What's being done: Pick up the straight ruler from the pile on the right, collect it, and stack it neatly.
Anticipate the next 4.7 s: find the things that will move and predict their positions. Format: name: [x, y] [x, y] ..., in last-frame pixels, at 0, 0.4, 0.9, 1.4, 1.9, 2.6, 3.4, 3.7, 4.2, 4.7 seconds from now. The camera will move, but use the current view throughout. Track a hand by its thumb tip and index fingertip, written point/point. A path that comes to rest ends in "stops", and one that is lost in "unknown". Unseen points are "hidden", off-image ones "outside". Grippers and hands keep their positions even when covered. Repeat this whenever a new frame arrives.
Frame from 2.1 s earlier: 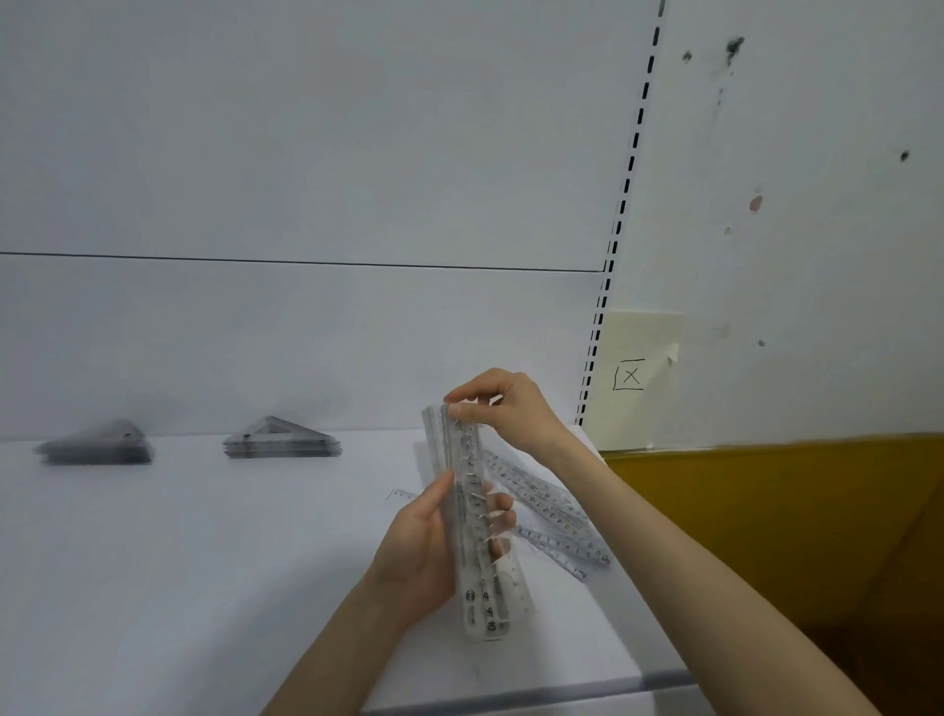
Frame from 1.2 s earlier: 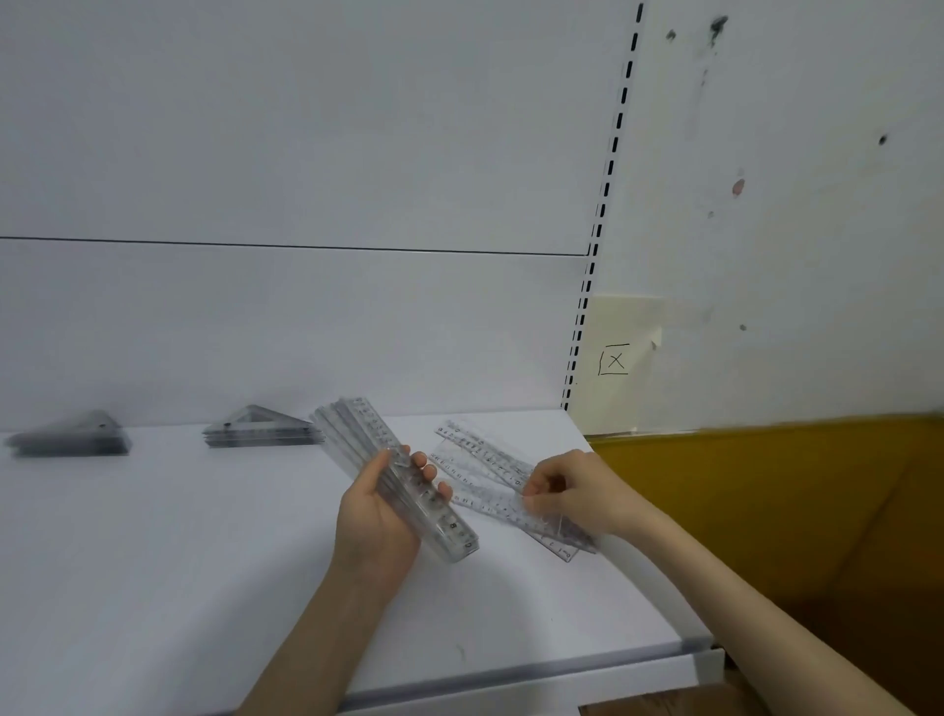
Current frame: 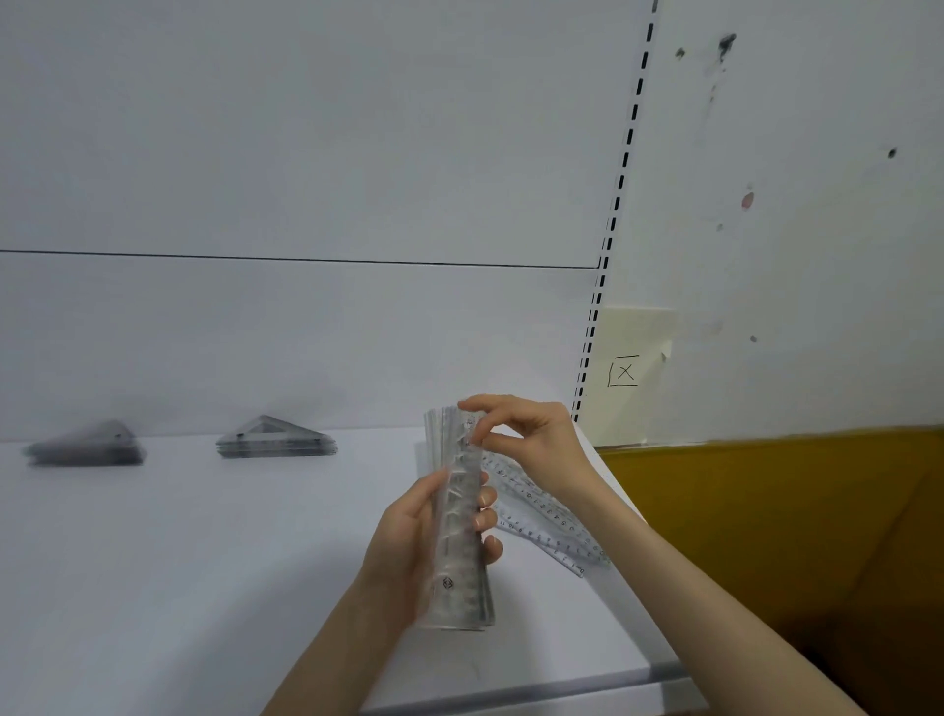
bundle of clear straight rulers: [457, 517] [460, 517] [460, 514] [428, 500] [425, 499] [455, 513] [431, 493] stops
clear straight ruler: hidden hidden hidden [537, 527] [536, 488] [487, 457] [523, 492] [468, 465] [447, 481] hidden
left hand: [462, 466]/[493, 479] [458, 469]/[497, 474] [460, 468]/[493, 475] [425, 463]/[459, 479] [423, 463]/[457, 476] [488, 479]/[488, 491] [428, 449]/[454, 468] [437, 456]/[463, 461] [435, 457]/[461, 457] [428, 455]/[451, 469]
right hand: [475, 440]/[474, 440] [480, 429]/[470, 431] [469, 438]/[459, 434] [522, 544]/[530, 518] [546, 481]/[526, 439] [500, 471]/[494, 447] [535, 477]/[535, 459] [491, 518]/[498, 487] [476, 525]/[465, 505] [553, 493]/[564, 489]

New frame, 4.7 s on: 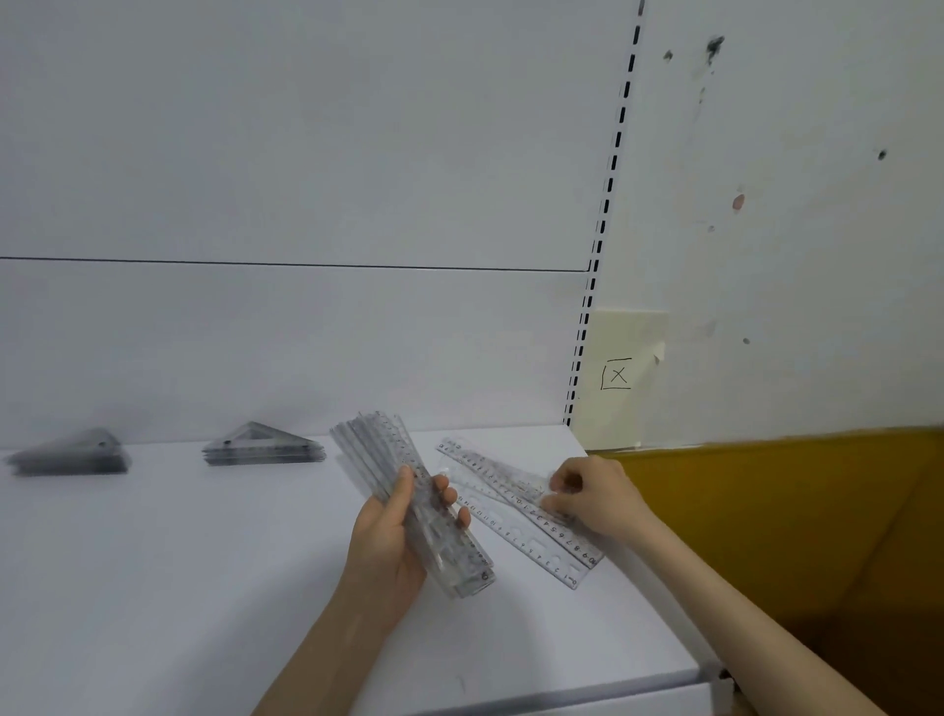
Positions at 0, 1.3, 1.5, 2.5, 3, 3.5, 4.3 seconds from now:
bundle of clear straight rulers: [415, 503] [455, 530] [451, 525] [418, 507] [434, 513] [427, 510] [403, 500]
clear stencil ruler: [538, 490] [458, 524] [454, 521] hidden hidden hidden hidden
clear straight ruler: [534, 512] [534, 512] [534, 512] [522, 453] [487, 478] [483, 424] [417, 487]
left hand: [414, 462]/[437, 476] [454, 477]/[498, 498] [448, 474]/[492, 484] [430, 482]/[452, 479] [467, 494]/[477, 485] [409, 453]/[458, 489] [376, 455]/[421, 461]
right hand: [543, 499]/[555, 494] [476, 448]/[465, 445] [479, 441]/[449, 440] [536, 462]/[535, 455] [487, 504]/[500, 403] [548, 413]/[540, 411] [471, 532]/[484, 546]

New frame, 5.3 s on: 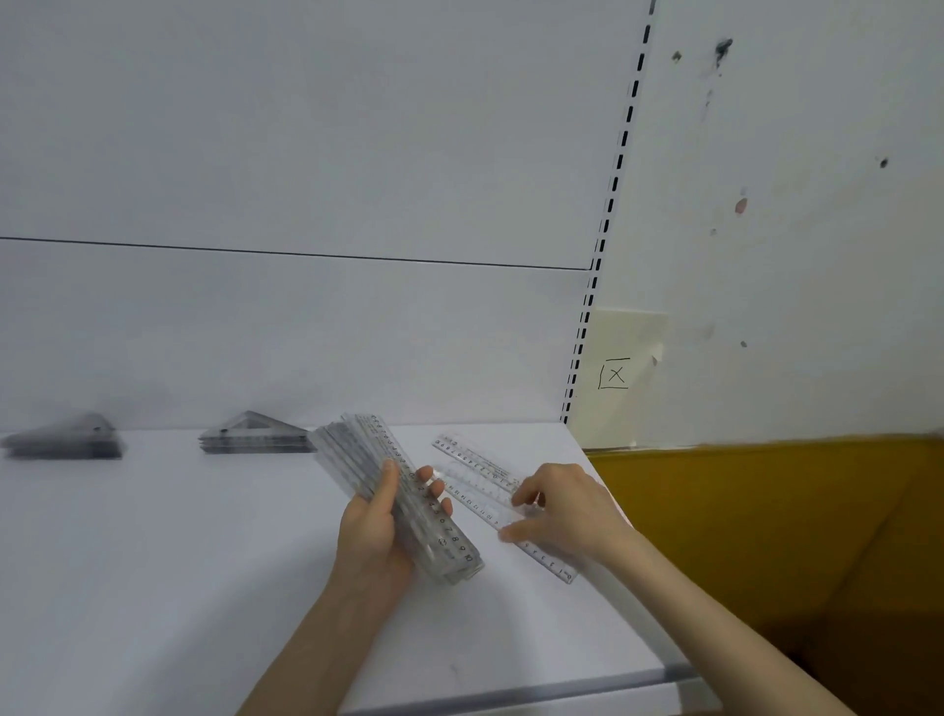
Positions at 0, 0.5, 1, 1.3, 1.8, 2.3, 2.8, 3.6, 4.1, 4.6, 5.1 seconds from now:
bundle of clear straight rulers: [400, 497] [399, 500] [401, 500] [404, 501] [420, 503] [416, 502] [406, 495] [410, 501] [407, 501] [444, 525] [433, 515]
clear straight ruler: [510, 524] [508, 519] [514, 533] [532, 491] [504, 467] [546, 406] [446, 487] hidden hidden hidden hidden
clear ruler with dark markings: [500, 475] [500, 475] [500, 475] [500, 475] [500, 475] [500, 475] [500, 475] [500, 475] [505, 464] [474, 534] [451, 513]
left hand: [398, 455]/[419, 457] [396, 458]/[421, 461] [399, 458]/[424, 466] [404, 460]/[428, 462] [423, 463]/[445, 473] [420, 462]/[437, 459] [410, 459]/[437, 455] [420, 469]/[442, 469] [420, 469]/[437, 463] [460, 483]/[488, 483] [449, 477]/[470, 473]
right hand: [493, 530]/[511, 499] [506, 529]/[515, 517] [507, 540]/[515, 525] [538, 495]/[523, 429] [511, 421]/[501, 411] [546, 409]/[562, 397] [410, 553]/[436, 460] [518, 482]/[534, 473] [540, 474]/[545, 478] [497, 458]/[483, 438] [456, 422]/[459, 388]

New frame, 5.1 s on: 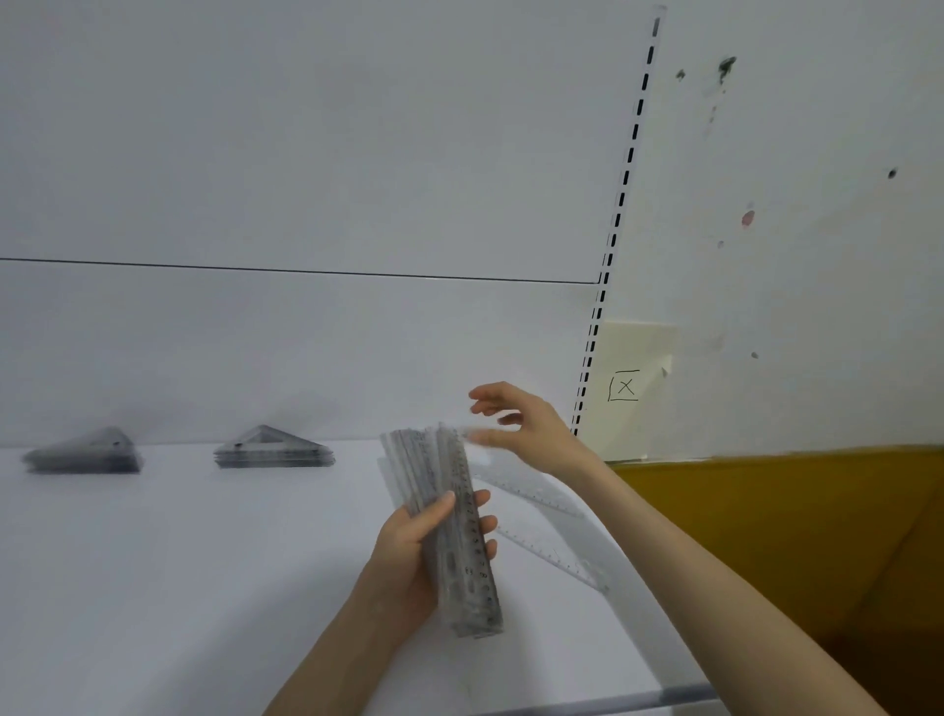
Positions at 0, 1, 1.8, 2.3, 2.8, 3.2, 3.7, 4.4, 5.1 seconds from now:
bundle of clear straight rulers: [445, 530] [451, 526] [447, 528] [437, 517] [452, 529] [462, 542] [459, 535] [442, 492] [468, 498]
clear wavy-edged ruler: [546, 549] [584, 520] [470, 522] hidden hidden hidden hidden hidden hidden
clear stencil ruler: hidden [549, 552] [549, 552] [579, 550] [556, 544] [447, 550] [472, 542] hidden hidden
left hand: [461, 491]/[482, 488] [459, 499]/[485, 489] [463, 481]/[479, 477] [449, 490]/[469, 479] [461, 499]/[486, 493] [467, 495]/[489, 507] [474, 488]/[490, 492] [465, 480]/[461, 465] [422, 538]/[431, 490]
right hand: [467, 436]/[470, 402] [541, 448]/[530, 455] [434, 425]/[444, 406] [600, 564]/[635, 523] [596, 485]/[584, 492] [476, 459]/[461, 461] [455, 468]/[443, 452] [476, 573]/[482, 549] [542, 517]/[540, 491]

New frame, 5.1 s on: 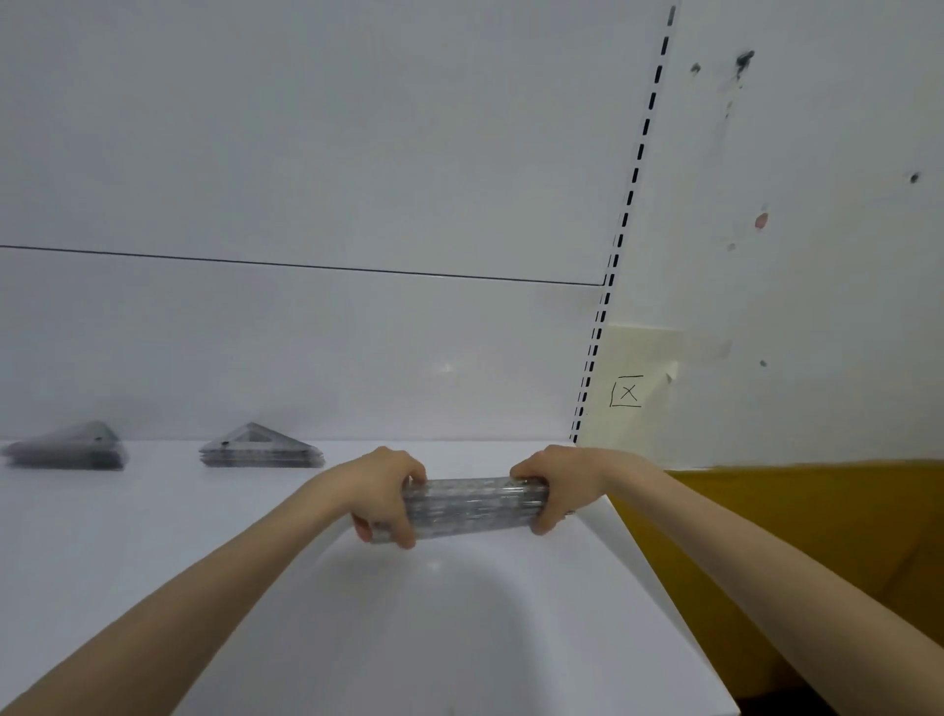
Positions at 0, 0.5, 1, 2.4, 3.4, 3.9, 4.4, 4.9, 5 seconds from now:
left hand: [411, 548]/[422, 496] [383, 547]/[390, 506] [367, 539]/[371, 509] [356, 538]/[372, 500] [362, 533]/[374, 504] [361, 537]/[366, 518] [374, 536]/[374, 514] [403, 547]/[411, 486] [417, 545]/[418, 497]
right hand: [537, 528]/[536, 500] [567, 544]/[550, 481] [563, 535]/[566, 518] [573, 543]/[552, 496] [552, 534]/[554, 511] [545, 540]/[546, 509] [545, 534]/[558, 516] [480, 545]/[476, 502] [464, 543]/[473, 512]

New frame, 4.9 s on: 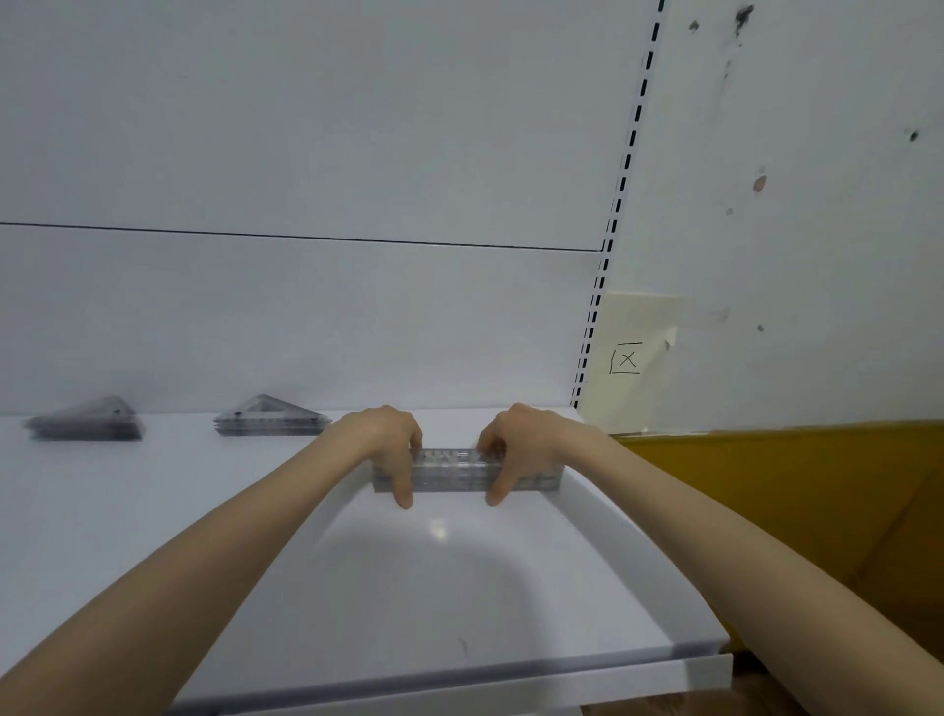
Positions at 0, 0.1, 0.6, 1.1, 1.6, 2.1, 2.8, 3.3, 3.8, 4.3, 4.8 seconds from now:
bundle of clear straight rulers: [466, 469] [465, 471] [466, 470] [467, 468] [466, 469] [466, 468] [466, 469] [464, 459] [464, 458] [463, 459] [459, 436]
left hand: [413, 503]/[419, 449] [426, 502]/[426, 459] [434, 499]/[428, 471] [350, 495]/[346, 500] [356, 487]/[349, 483] [364, 505]/[348, 506] [373, 494]/[352, 507] [369, 478]/[353, 492] [370, 479]/[355, 456] [371, 482]/[366, 467] [380, 453]/[377, 437]
right hand: [486, 500]/[481, 462] [471, 499]/[479, 470] [462, 496]/[467, 469] [579, 474]/[570, 483] [573, 470]/[581, 475] [562, 496]/[565, 491] [555, 491]/[567, 493] [550, 482]/[561, 485] [552, 484]/[569, 470] [549, 483]/[549, 464] [540, 456]/[546, 441]

